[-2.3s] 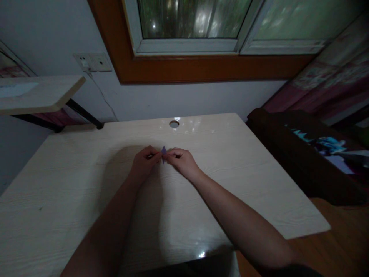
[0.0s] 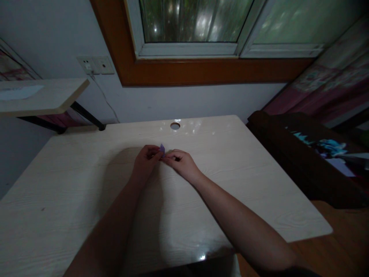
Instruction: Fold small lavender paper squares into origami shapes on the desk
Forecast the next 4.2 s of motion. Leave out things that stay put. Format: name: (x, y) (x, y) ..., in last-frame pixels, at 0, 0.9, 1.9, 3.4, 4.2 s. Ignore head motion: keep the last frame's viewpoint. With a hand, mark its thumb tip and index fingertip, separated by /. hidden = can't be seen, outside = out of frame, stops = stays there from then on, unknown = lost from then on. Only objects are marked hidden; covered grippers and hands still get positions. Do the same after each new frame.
left hand: (162, 153)/(158, 150) (166, 157)/(161, 153) stops
right hand: (164, 159)/(164, 160) (168, 155)/(169, 152) (169, 158)/(169, 157) stops

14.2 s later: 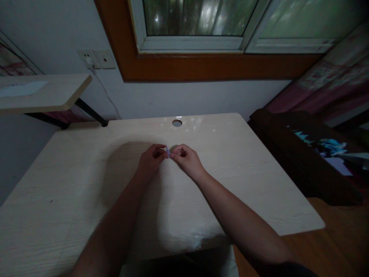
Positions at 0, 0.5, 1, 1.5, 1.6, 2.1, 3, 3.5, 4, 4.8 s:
left hand: (168, 155)/(165, 148) (167, 154)/(163, 147) (167, 153)/(163, 146) (166, 153)/(162, 146) (166, 153)/(162, 145) (170, 158)/(167, 155) (171, 157)/(170, 159) stops

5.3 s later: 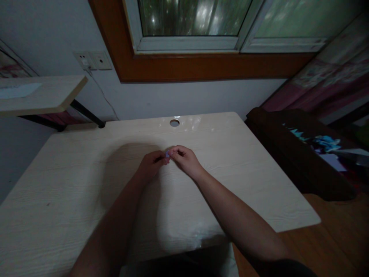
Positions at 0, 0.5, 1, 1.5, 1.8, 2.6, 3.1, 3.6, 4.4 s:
right hand: (169, 153)/(169, 155) (168, 153)/(168, 157) (169, 152)/(168, 155) (169, 154)/(167, 157) (169, 155)/(168, 157) (167, 155)/(167, 157) (170, 152)/(169, 154) (169, 153)/(168, 155) (171, 152)/(171, 144)

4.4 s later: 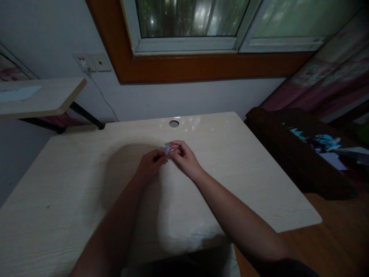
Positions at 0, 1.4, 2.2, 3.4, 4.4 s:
folded lavender paper: (167, 150) (169, 155) (169, 155) (167, 158) (169, 155)
left hand: (167, 157)/(166, 160) (165, 158)/(167, 157) (165, 158)/(167, 157) (165, 157)/(162, 152) (164, 155)/(165, 154)
right hand: (171, 153)/(171, 145) (169, 153)/(169, 152) (169, 154)/(169, 153) (168, 157)/(168, 156) (170, 155)/(172, 152)

